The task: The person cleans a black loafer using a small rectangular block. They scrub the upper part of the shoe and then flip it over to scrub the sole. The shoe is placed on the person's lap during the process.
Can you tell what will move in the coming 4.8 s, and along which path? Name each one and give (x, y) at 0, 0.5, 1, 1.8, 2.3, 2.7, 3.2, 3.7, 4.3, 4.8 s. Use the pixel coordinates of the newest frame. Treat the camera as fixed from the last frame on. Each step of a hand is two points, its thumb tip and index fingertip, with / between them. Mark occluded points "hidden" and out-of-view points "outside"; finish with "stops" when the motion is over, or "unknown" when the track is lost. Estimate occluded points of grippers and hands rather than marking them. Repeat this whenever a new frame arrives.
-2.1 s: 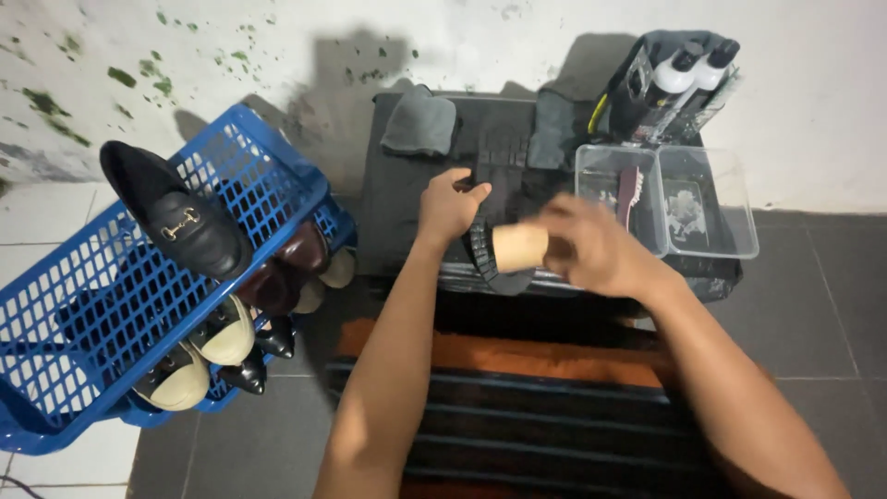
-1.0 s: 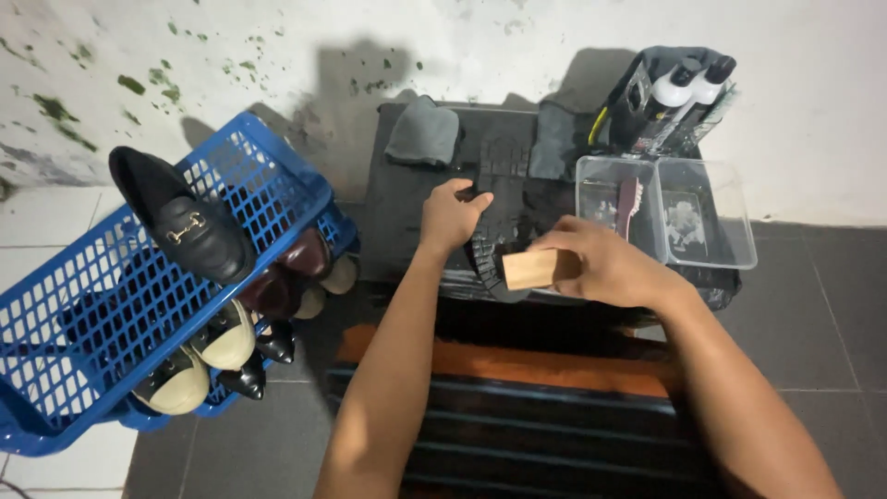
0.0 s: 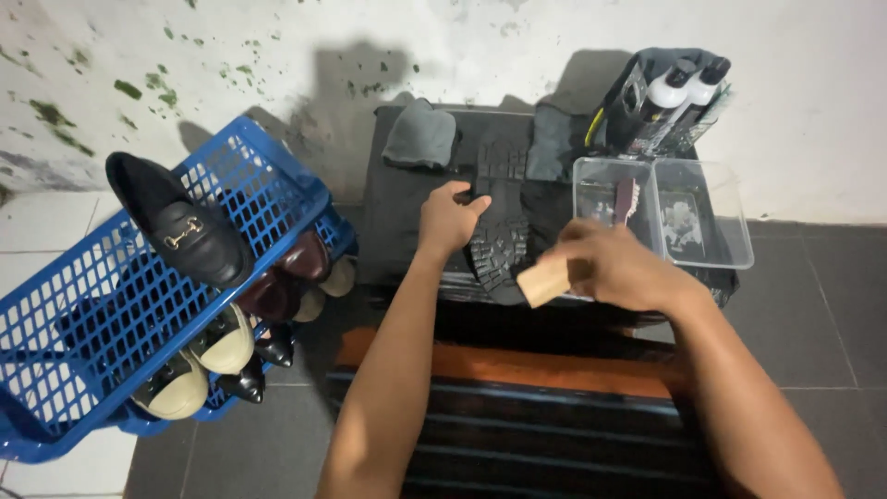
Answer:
wooden block scrub brush: (552, 279) (557, 249) (546, 263) (539, 228) (533, 235) (538, 243) (539, 289) (541, 259) (539, 258) (535, 278)
right hand: (575, 291)/(547, 272) (588, 263)/(554, 236) (566, 278)/(540, 246) (553, 252)/(540, 218) (554, 259)/(532, 221) (559, 265)/(531, 230) (563, 301)/(534, 280) (560, 281)/(541, 248) (556, 282)/(534, 246) (553, 298)/(531, 264)

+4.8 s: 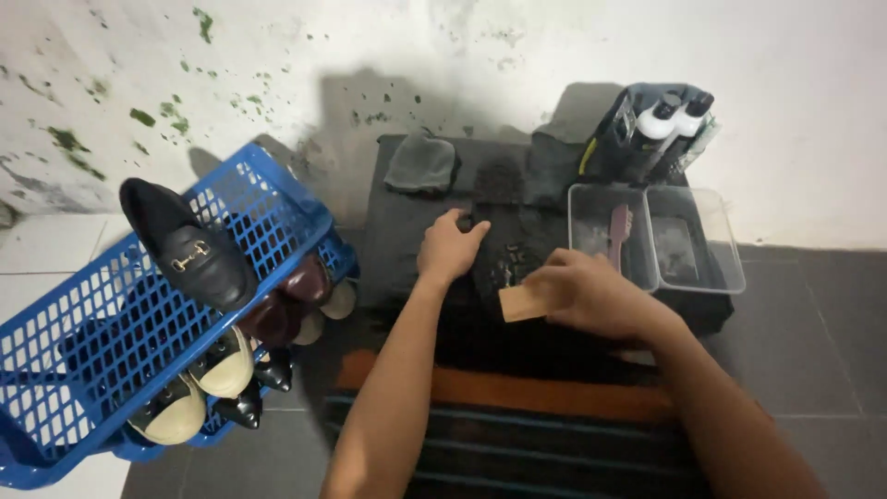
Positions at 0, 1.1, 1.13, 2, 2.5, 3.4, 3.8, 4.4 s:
wooden block scrub brush: (532, 301) (539, 261) (538, 268) (714, 213) (691, 215) (563, 259) (534, 315) (536, 315)
right hand: (550, 321)/(528, 287) (558, 286)/(544, 253) (556, 293)/(542, 262) (702, 221)/(726, 229) (674, 227)/(701, 230) (577, 287)/(569, 246) (556, 327)/(538, 310) (561, 322)/(538, 305)

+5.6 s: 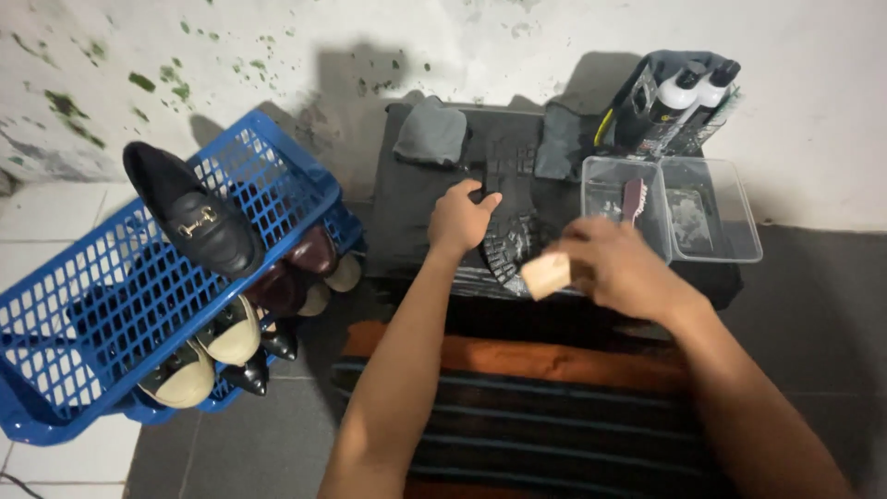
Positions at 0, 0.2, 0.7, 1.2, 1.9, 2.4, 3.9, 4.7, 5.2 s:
wooden block scrub brush: (553, 273) (547, 297) (517, 278) (516, 274) (526, 273) (522, 241) (551, 247) (545, 269) (544, 224)
right hand: (578, 288)/(553, 262) (576, 303)/(544, 289) (537, 295)/(516, 266) (540, 296)/(525, 267) (543, 293)/(525, 262) (535, 265)/(525, 237) (568, 270)/(554, 242) (565, 288)/(541, 257) (557, 252)/(548, 212)

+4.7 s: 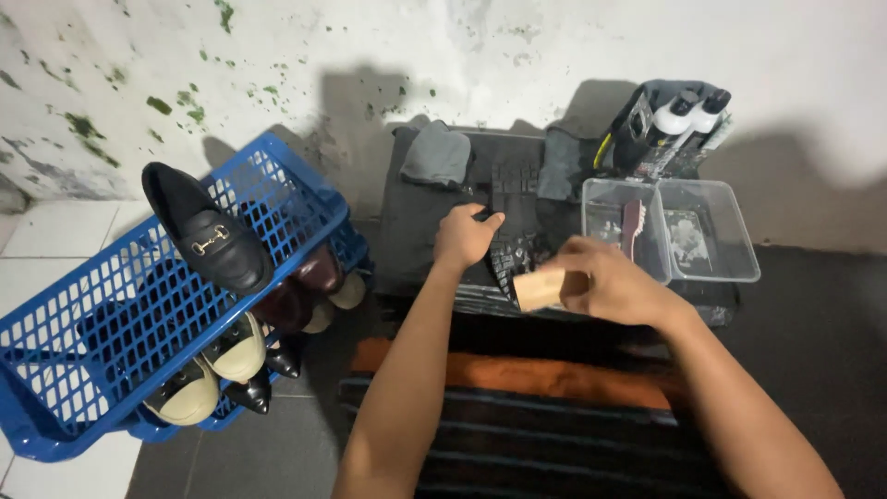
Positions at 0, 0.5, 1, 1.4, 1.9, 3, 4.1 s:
wooden block scrub brush: (547, 287) (545, 243) (533, 261) (526, 240) (514, 236) (529, 245) (555, 265)
left hand: (497, 214)/(479, 210) (497, 213)/(479, 210) (496, 214)/(478, 210) (476, 210)/(480, 213) (470, 213)/(474, 212) (482, 208)/(473, 211) (491, 214)/(479, 211)
right hand: (567, 306)/(543, 276) (559, 271)/(550, 232) (541, 283)/(529, 247) (530, 259)/(522, 225) (521, 260)/(514, 226) (541, 266)/(528, 230) (570, 290)/(555, 254)

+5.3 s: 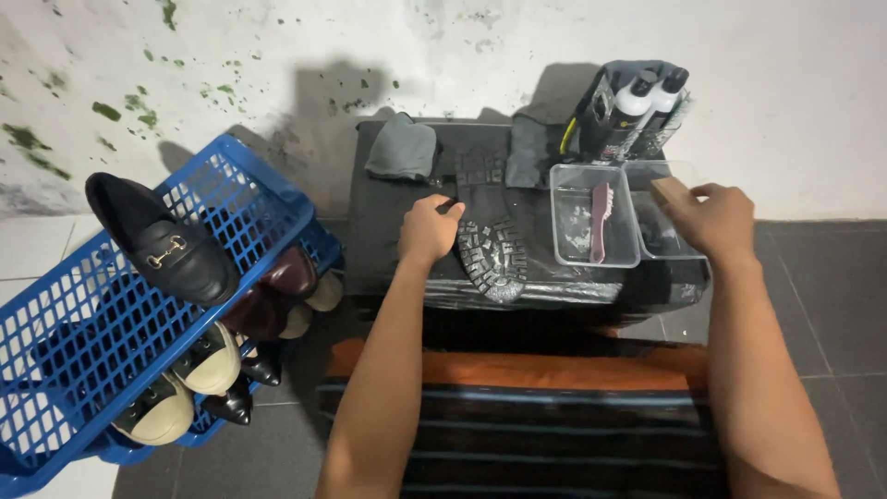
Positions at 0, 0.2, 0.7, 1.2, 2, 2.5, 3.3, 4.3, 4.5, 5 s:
wooden block scrub brush: (676, 198) (654, 200) (668, 167) (531, 296) (536, 263) (536, 266) (532, 273) (517, 257) (517, 273) (534, 238)
right hand: (661, 197)/(692, 197) (649, 213)/(665, 211) (671, 196)/(692, 161) (562, 302)/(528, 286) (563, 282)/(537, 249) (559, 288)/(535, 257) (559, 292)/(531, 255) (539, 279)/(521, 244) (539, 293)/(520, 265) (552, 265)/(536, 222)

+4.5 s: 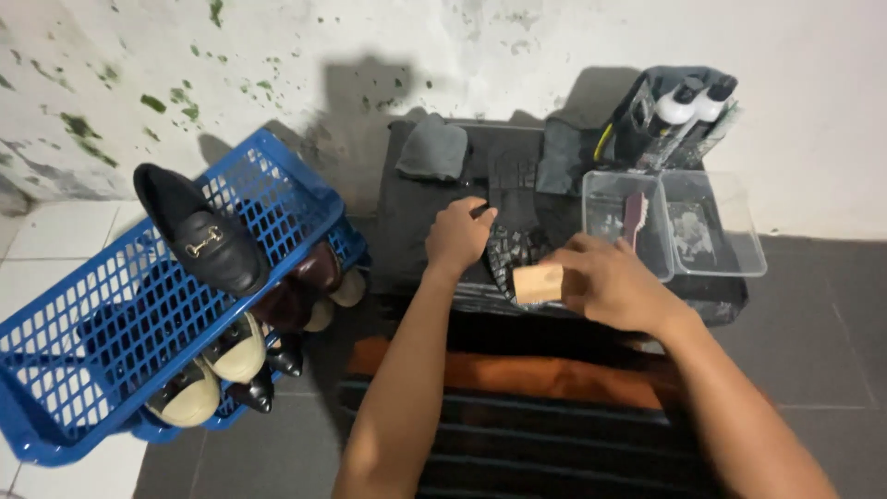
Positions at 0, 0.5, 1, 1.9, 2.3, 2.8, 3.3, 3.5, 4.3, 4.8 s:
wooden block scrub brush: (546, 283) (565, 247) (538, 255) (541, 254) (552, 242) (547, 280) (554, 245) (550, 277) (555, 246) (544, 273)
right hand: (568, 304)/(550, 274) (583, 277)/(568, 231) (555, 278)/(533, 239) (559, 280)/(540, 243) (569, 273)/(556, 230) (570, 297)/(537, 263) (576, 270)/(558, 234) (570, 299)/(543, 261) (571, 275)/(558, 236) (560, 296)/(537, 259)

